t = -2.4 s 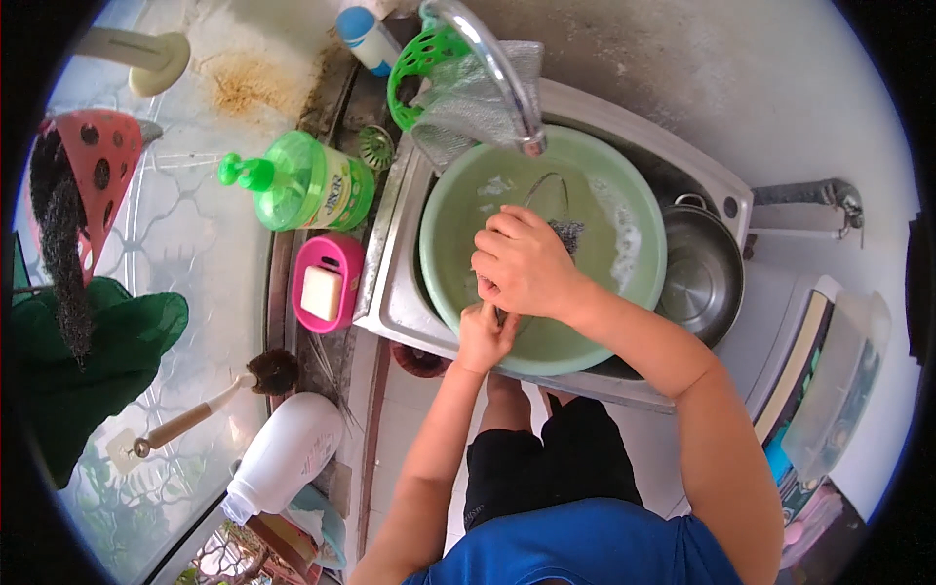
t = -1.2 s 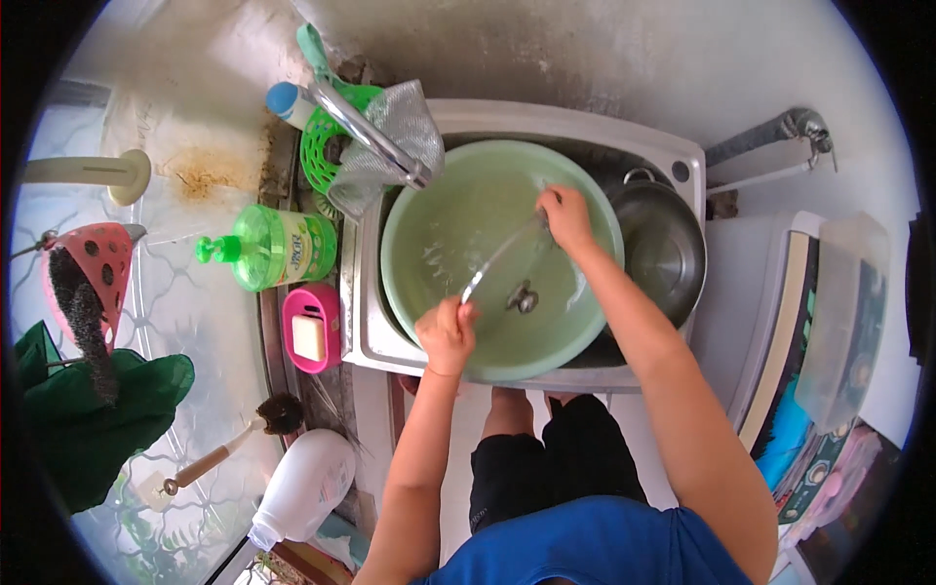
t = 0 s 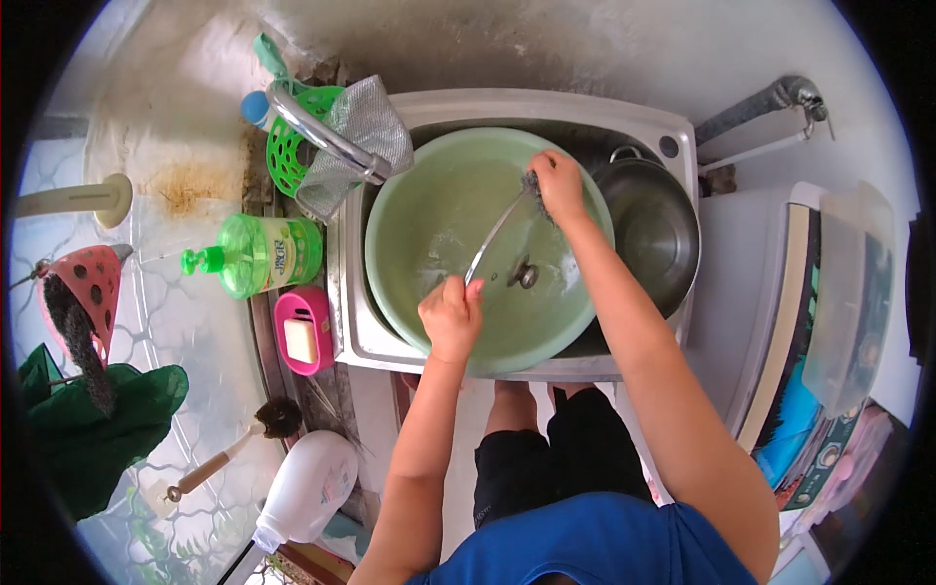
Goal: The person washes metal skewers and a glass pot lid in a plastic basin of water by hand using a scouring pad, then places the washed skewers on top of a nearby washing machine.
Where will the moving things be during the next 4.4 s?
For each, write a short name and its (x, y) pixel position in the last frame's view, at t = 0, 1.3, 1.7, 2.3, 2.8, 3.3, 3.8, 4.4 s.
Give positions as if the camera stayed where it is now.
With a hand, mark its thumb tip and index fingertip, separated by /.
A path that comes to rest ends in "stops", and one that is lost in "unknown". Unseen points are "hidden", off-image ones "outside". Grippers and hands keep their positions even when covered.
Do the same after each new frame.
glass pot lid with metal knob: (512, 263) (473, 260) (439, 265) (432, 272) (441, 269) (438, 269) (445, 270) (437, 271)
steel wool scouring pad: (532, 187) (448, 235) (406, 252) (381, 303) (414, 219) (407, 273) (419, 243) (391, 292)
left hand: (478, 279)/(461, 299) (435, 293)/(432, 309) (394, 303)/(399, 313) (390, 304)/(398, 316) (392, 295)/(401, 308) (387, 302)/(397, 317) stops
right hand: (525, 165)/(522, 172) (432, 231)/(439, 225) (407, 266)/(417, 228) (392, 291)/(381, 268) (414, 242)/(417, 217) (410, 283)/(418, 251) (423, 244)/(433, 231) (398, 276)/(393, 255)

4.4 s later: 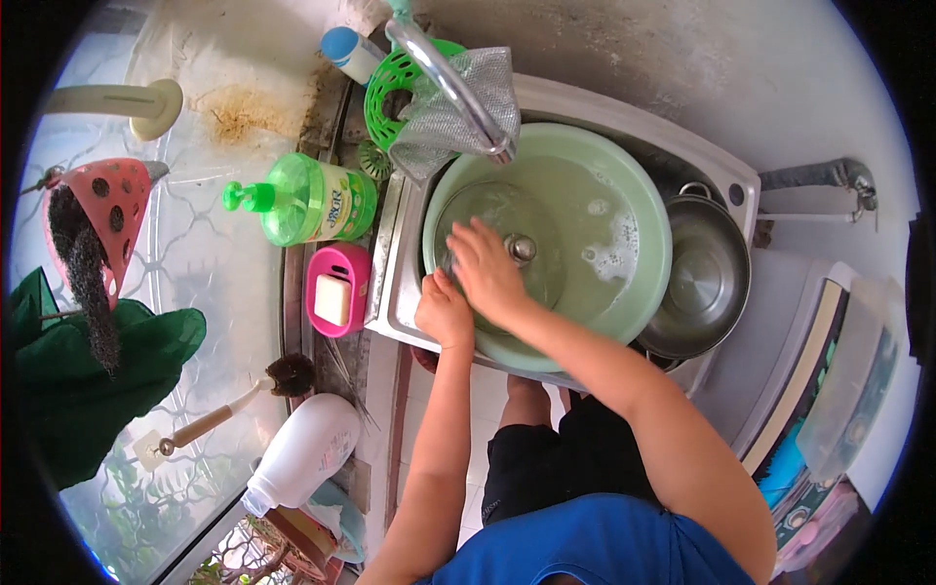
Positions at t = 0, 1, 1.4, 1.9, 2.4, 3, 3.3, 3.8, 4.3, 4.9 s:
steel wool scouring pad: (450, 263) (529, 271) (515, 287) (493, 211) (472, 201) (484, 190) (488, 187) (455, 239) (455, 243) hidden
right hand: (461, 249)/(462, 227) (531, 281)/(538, 260) (529, 295)/(526, 274) (493, 230)/(484, 214) (475, 213)/(468, 198) (475, 211)/(469, 199) (479, 207)/(474, 195) (467, 230)/(459, 219) (461, 242)/(458, 233) (498, 214)/(508, 199)

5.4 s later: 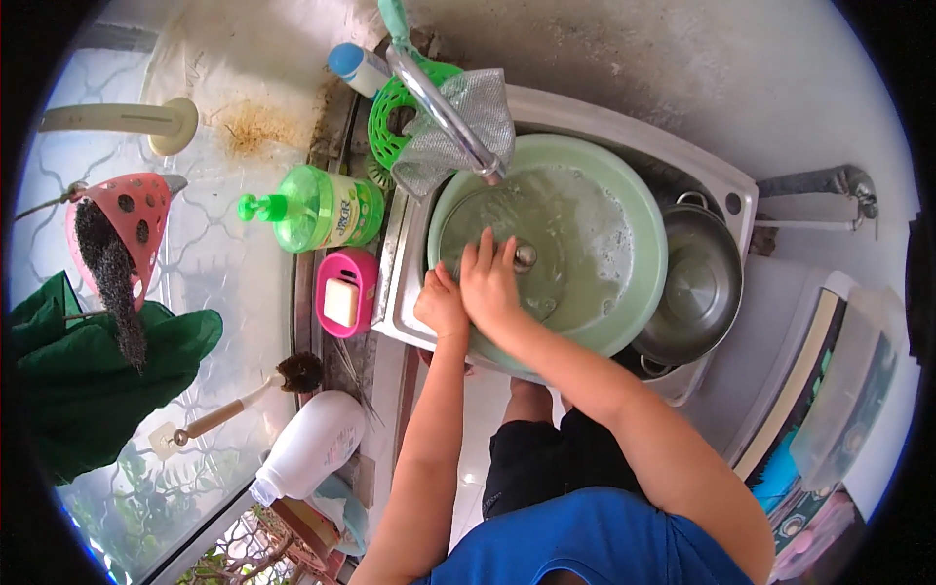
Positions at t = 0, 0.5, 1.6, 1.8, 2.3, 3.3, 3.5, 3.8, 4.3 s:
steel wool scouring pad: hidden (485, 214) hidden hidden (493, 192) (453, 229) (445, 237) (447, 246) hidden
right hand: (470, 256)/(480, 242) (487, 230)/(492, 209) (462, 216)/(482, 197) (429, 254)/(440, 234) (478, 206)/(488, 195) (478, 199)/(491, 193) (449, 236)/(459, 220) (456, 233)/(473, 219) (528, 212)/(540, 211)

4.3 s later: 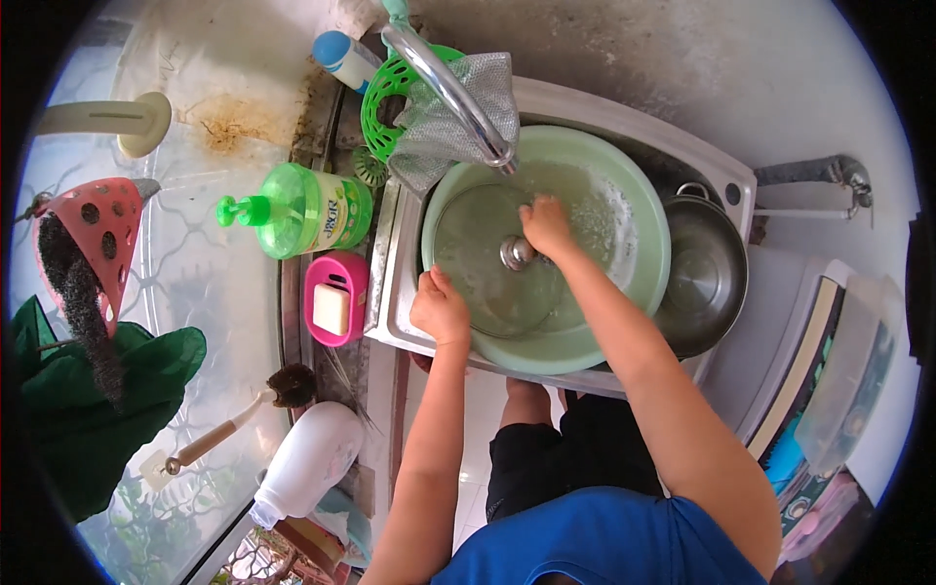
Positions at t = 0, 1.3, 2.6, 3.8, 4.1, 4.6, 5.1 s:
steel wool scouring pad: hidden (501, 232) (559, 221) (492, 275) (486, 256) (479, 278) (480, 251)
right hand: (519, 210)/(531, 209) (509, 240)/(501, 198) (561, 236)/(558, 214) (509, 296)/(504, 261) (501, 276)/(503, 240) (490, 279)/(501, 246) (491, 269)/(501, 238)

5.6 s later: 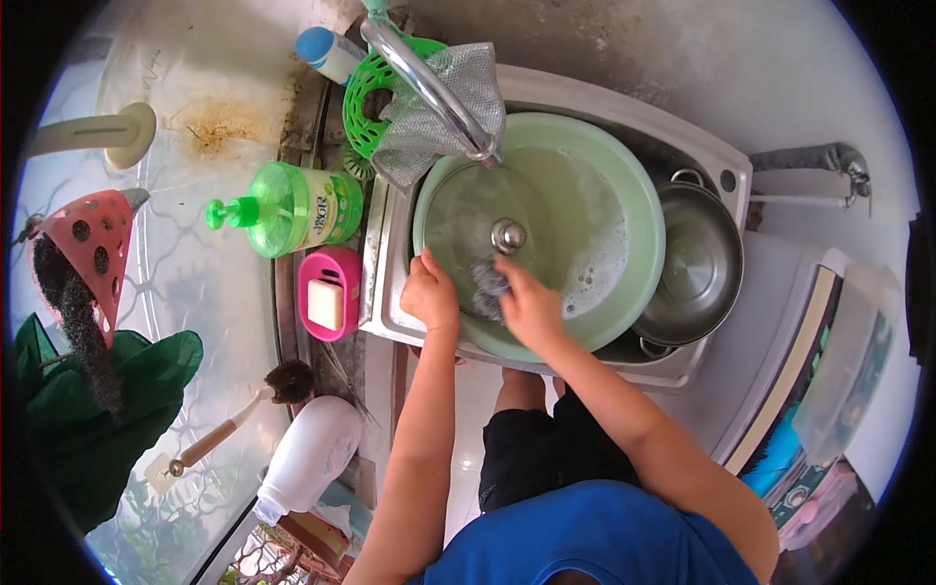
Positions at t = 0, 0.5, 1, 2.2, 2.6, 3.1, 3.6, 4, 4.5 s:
steel wool scouring pad: (490, 287) (537, 220) (546, 203) (464, 211) (527, 226) (511, 168) (436, 211) (567, 198) (456, 186)
right hand: (507, 287)/(511, 254) (527, 205)/(535, 201) (541, 195)/(561, 184) (467, 218)/(468, 185) (529, 228)/(534, 204) (497, 168)/(514, 154) (451, 213)/(441, 185) (563, 211)/(573, 189) (453, 203)/(461, 176)

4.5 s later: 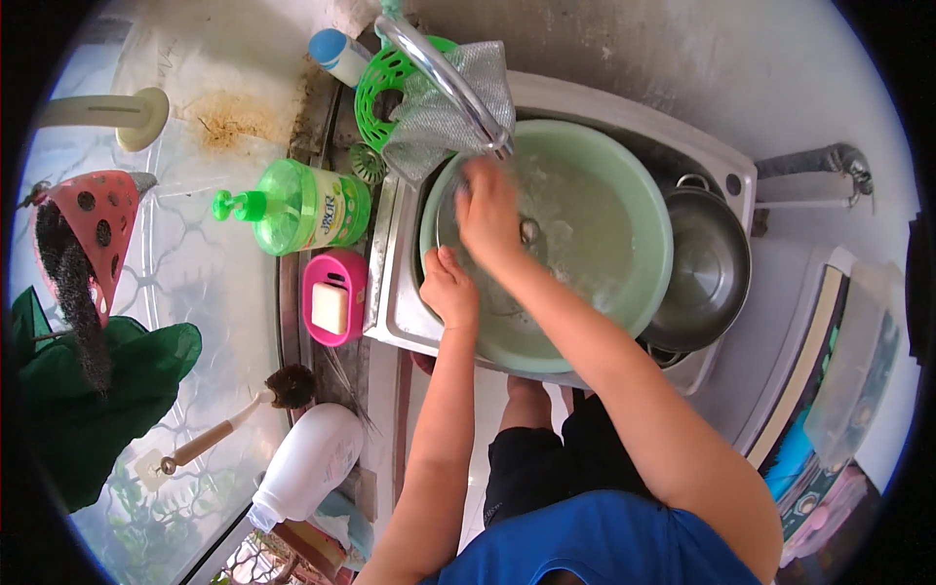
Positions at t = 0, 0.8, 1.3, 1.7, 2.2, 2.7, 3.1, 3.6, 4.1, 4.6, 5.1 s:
steel wool scouring pad: (464, 190) (451, 220) (522, 165) (481, 265) (509, 197) (532, 193) (535, 199) (572, 194) (502, 208) (492, 257) (519, 188)
right hand: (460, 208)/(469, 181) (459, 212)/(474, 194) (515, 174)/(526, 162) (488, 279)/(498, 250) (518, 203)/(507, 186) (535, 204)/(521, 202) (530, 204)/(524, 205) (563, 202)/(567, 184) (504, 237)/(505, 208) (504, 270)/(503, 238) (533, 192)/(535, 182)

